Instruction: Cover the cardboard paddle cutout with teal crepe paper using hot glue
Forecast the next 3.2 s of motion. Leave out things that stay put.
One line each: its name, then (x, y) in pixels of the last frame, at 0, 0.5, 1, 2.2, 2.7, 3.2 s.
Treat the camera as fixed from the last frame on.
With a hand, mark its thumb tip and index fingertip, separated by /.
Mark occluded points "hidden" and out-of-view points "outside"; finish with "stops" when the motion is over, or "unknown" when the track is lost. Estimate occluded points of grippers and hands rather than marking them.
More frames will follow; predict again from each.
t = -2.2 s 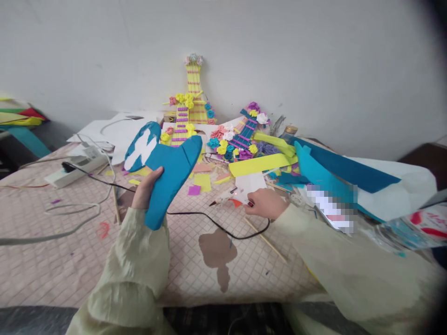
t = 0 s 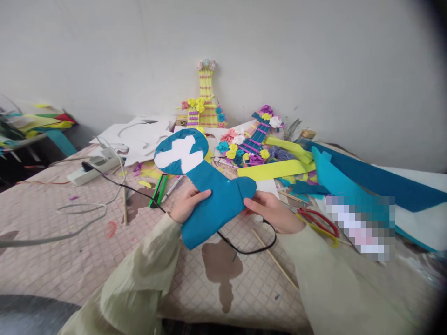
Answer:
teal crepe-covered cardboard paddle: (204, 182) (240, 159) (235, 179) (222, 178) stops
left hand: (212, 192)/(216, 190) (211, 197)/(220, 183) (221, 196)/(216, 192) (219, 192)/(213, 187) (223, 197)/(219, 190) (220, 197)/(217, 189)
right hand: (244, 201)/(236, 200) (267, 187)/(267, 186) (256, 196)/(255, 195) (246, 211)/(248, 195) (245, 212)/(247, 202) (261, 197)/(257, 185)

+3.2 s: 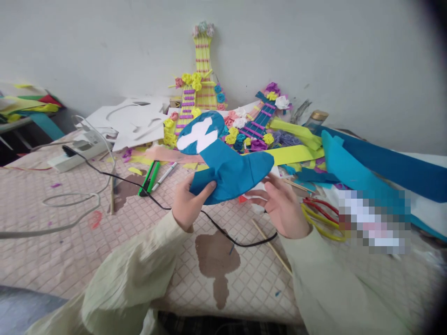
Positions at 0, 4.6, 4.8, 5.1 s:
teal crepe-covered cardboard paddle: (221, 160) hidden (230, 164) (226, 166)
white hot glue gun: (253, 196) (342, 268) (320, 253) (282, 216)
right hand: (263, 184)/(258, 171) (350, 307)/(318, 284) (328, 283)/(311, 283) (284, 251)/(277, 243)

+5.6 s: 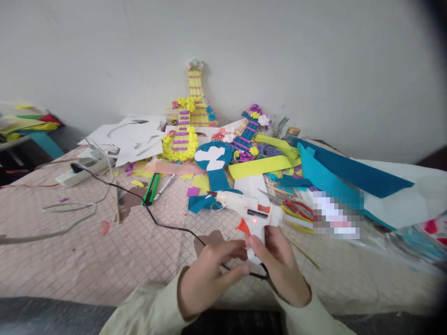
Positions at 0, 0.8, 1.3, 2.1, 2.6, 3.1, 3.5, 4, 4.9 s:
white hot glue gun: (253, 218) (251, 236) (247, 239) stops
left hand: (247, 266)/(250, 251) (206, 202)/(212, 195) (203, 200)/(215, 193) (209, 198)/(211, 199) (207, 195)/(208, 197) (212, 196)/(212, 197) (214, 195)/(213, 196) stops
right hand: (251, 238)/(249, 229) (247, 245)/(256, 254) (250, 224)/(258, 233) (219, 209)/(225, 208) (227, 204)/(223, 199) (225, 197)/(225, 200) (223, 198)/(225, 200) (226, 200)/(227, 197) (229, 200)/(227, 198)

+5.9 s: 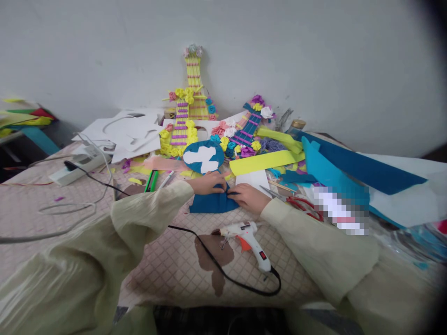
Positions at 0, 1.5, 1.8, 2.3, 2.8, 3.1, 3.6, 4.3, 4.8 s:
left hand: (224, 192)/(225, 192) (225, 191)/(224, 192) (226, 191)/(225, 192) (224, 191)/(225, 192) (224, 191)/(225, 191) (224, 191)/(225, 191) (225, 191)/(225, 191) (224, 211)/(229, 208) (224, 208)/(229, 208)
right hand: (234, 200)/(226, 200) (236, 204)/(224, 200) (229, 206)/(225, 202) (225, 207)/(225, 200) (227, 212)/(226, 199) (227, 211)/(224, 196) (226, 201)/(227, 190) (225, 198)/(229, 190) (231, 193)/(232, 188)

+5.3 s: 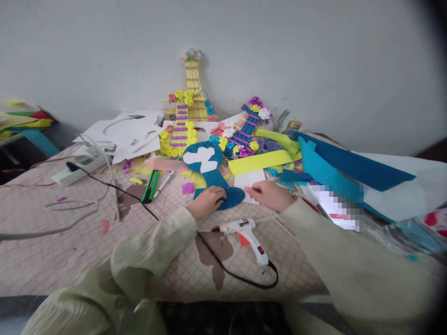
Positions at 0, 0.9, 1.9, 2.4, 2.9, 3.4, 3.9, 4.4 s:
white hot glue gun: (247, 234) (334, 256) (263, 175) (259, 188) (257, 191) stops
left hand: (223, 201)/(227, 201) (221, 195)/(224, 194) (226, 194)/(222, 196) (224, 192)/(222, 195) stops
right hand: (245, 191)/(255, 202) (308, 254)/(308, 249) (256, 177)/(252, 181) (248, 192)/(255, 201) (245, 195)/(248, 201) (244, 194)/(249, 204) stops

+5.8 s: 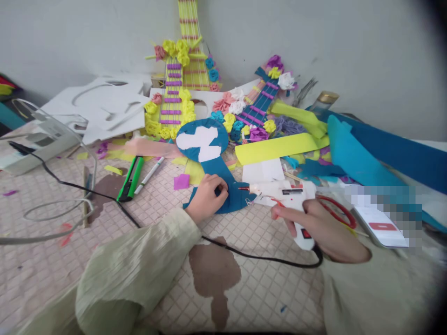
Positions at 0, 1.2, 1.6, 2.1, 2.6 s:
thin wooden stick: hidden (347, 251) (245, 213) (244, 205) (243, 201)
left hand: (224, 189)/(227, 193) (225, 200)/(228, 193) (218, 188)/(228, 194) (223, 197)/(228, 194) (225, 193)/(228, 194)

